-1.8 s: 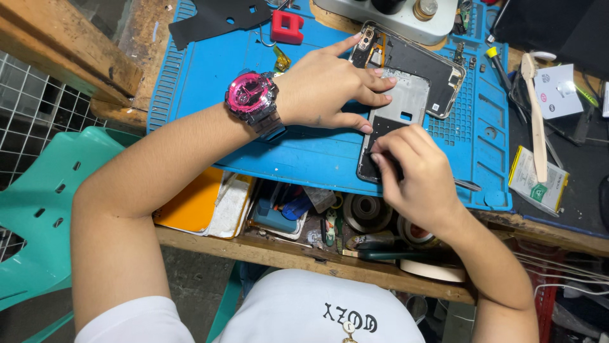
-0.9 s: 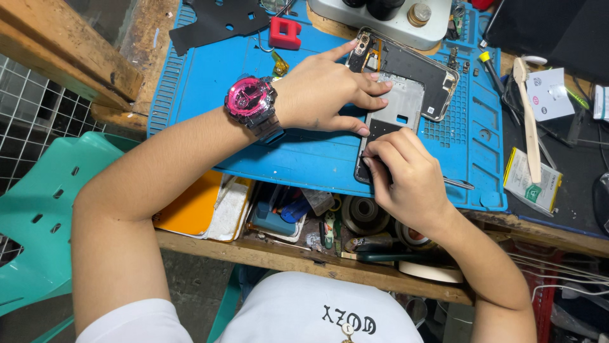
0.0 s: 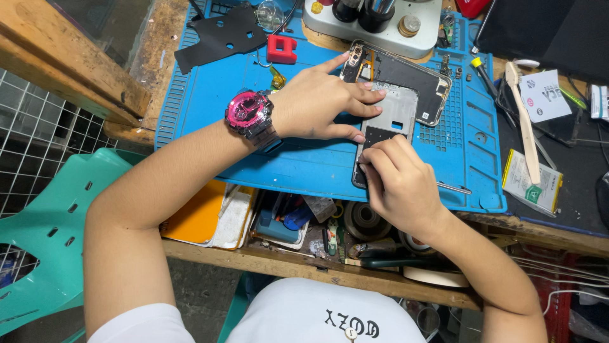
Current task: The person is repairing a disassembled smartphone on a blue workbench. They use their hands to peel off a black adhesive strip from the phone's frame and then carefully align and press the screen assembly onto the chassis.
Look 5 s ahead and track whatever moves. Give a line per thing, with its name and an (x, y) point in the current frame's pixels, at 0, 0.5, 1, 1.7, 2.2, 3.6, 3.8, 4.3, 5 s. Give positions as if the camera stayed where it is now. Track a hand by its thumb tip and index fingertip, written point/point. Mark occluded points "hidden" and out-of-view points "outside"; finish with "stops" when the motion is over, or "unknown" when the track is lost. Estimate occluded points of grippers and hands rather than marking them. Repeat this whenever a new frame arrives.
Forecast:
thin metal scraping tool: (442, 185) (439, 175) (440, 186) (429, 145) (431, 146) (462, 169) (448, 170) (448, 167) (443, 164)
left hand: (360, 144)/(375, 112) (360, 146)/(374, 116) (360, 145)/(375, 113) (357, 145)/(374, 115) (356, 146)/(373, 116) (362, 137)/(358, 122) (363, 128)/(380, 114) (362, 133)/(375, 120) (360, 133)/(373, 121)
right hand: (366, 166)/(366, 160) (365, 179)/(359, 171) (361, 181)/(361, 177) (361, 184)/(357, 179) (367, 188)/(360, 182) (382, 145)/(384, 137) (369, 153)/(370, 147) (369, 151)/(370, 145) (364, 154)/(366, 148)

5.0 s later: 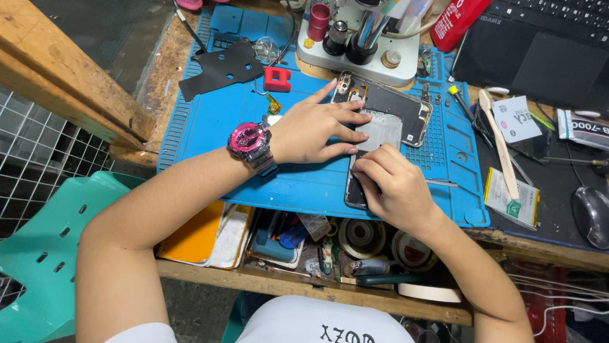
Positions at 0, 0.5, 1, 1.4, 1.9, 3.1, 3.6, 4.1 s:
right hand: (357, 174)/(358, 168) (361, 171)/(361, 165) (358, 192)/(355, 183) (357, 174)/(358, 169) (358, 180)/(357, 175) (359, 184)/(359, 178) (358, 177)/(358, 170) (356, 176)/(357, 171)

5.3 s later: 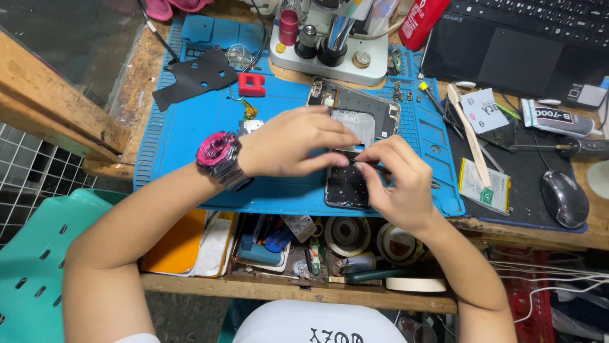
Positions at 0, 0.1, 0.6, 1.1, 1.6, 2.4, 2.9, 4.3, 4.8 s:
silver and black phone chassis: (350, 156) (350, 156) (350, 156) (351, 163) (384, 178) (374, 181) stops
thin metal scraping tool: (434, 184) (432, 187) (383, 184) (412, 140) (439, 140) (438, 163) (416, 172) (397, 165) (401, 166)
left hand: (341, 166)/(353, 145) (345, 180)/(348, 160) (335, 189)/(348, 180) (326, 230)/(343, 214) (335, 222)/(343, 201) (336, 212)/(335, 151) (332, 212)/(328, 134) stops
right hand: (362, 163)/(362, 156) (359, 166)/(362, 162) (361, 180)/(367, 177) (351, 175)/(342, 165) (373, 170)/(372, 162) (363, 158)/(364, 150) (342, 173)/(342, 166) (335, 179)/(333, 172) (335, 171)/(334, 161)

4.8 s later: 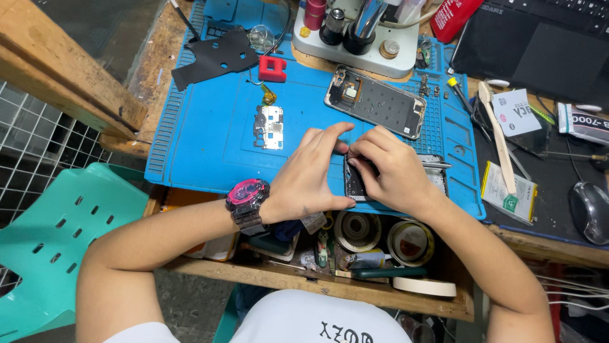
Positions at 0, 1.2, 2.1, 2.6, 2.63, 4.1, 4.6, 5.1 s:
thin metal scraping tool: (425, 164) (425, 165) (428, 171) (429, 175) (429, 175) (426, 167) (429, 170) (431, 170)
right hand: (354, 164)/(354, 154) (353, 162)/(353, 153) (357, 171)/(355, 164) (355, 181)/(354, 175) (355, 182)/(354, 175) (356, 164)/(352, 155) (358, 179)/(355, 172) (355, 168)/(353, 158)

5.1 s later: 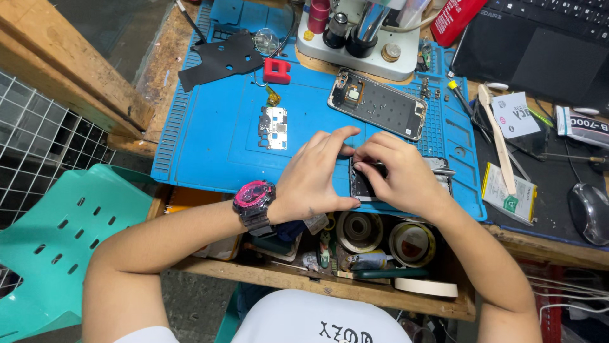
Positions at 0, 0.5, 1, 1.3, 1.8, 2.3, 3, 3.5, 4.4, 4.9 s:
silver and black phone chassis: (401, 179) (401, 179) (401, 179) (401, 179) (401, 179) (401, 179) (404, 178) (403, 167) (424, 158) (421, 166)
thin metal scraping tool: (436, 171) (435, 173) (434, 170) (439, 175) (438, 177) (434, 182) (446, 160) (447, 143) (540, 200) (532, 182)
left hand: (355, 204)/(357, 128) (356, 203)/(357, 130) (355, 204)/(358, 130) (356, 205)/(359, 129) (357, 205)/(359, 130) (355, 204)/(357, 129) (357, 204)/(362, 136) (365, 189)/(364, 146) (345, 154)/(351, 123) (368, 203)/(392, 111)
right hand: (359, 168)/(358, 159) (360, 166)/(358, 156) (361, 175)/(359, 166) (361, 164)/(360, 156) (360, 162)/(360, 154) (362, 179)/(360, 170) (424, 167)/(428, 163) (420, 149)/(421, 143) (447, 178)/(438, 175) (435, 177)/(424, 176)

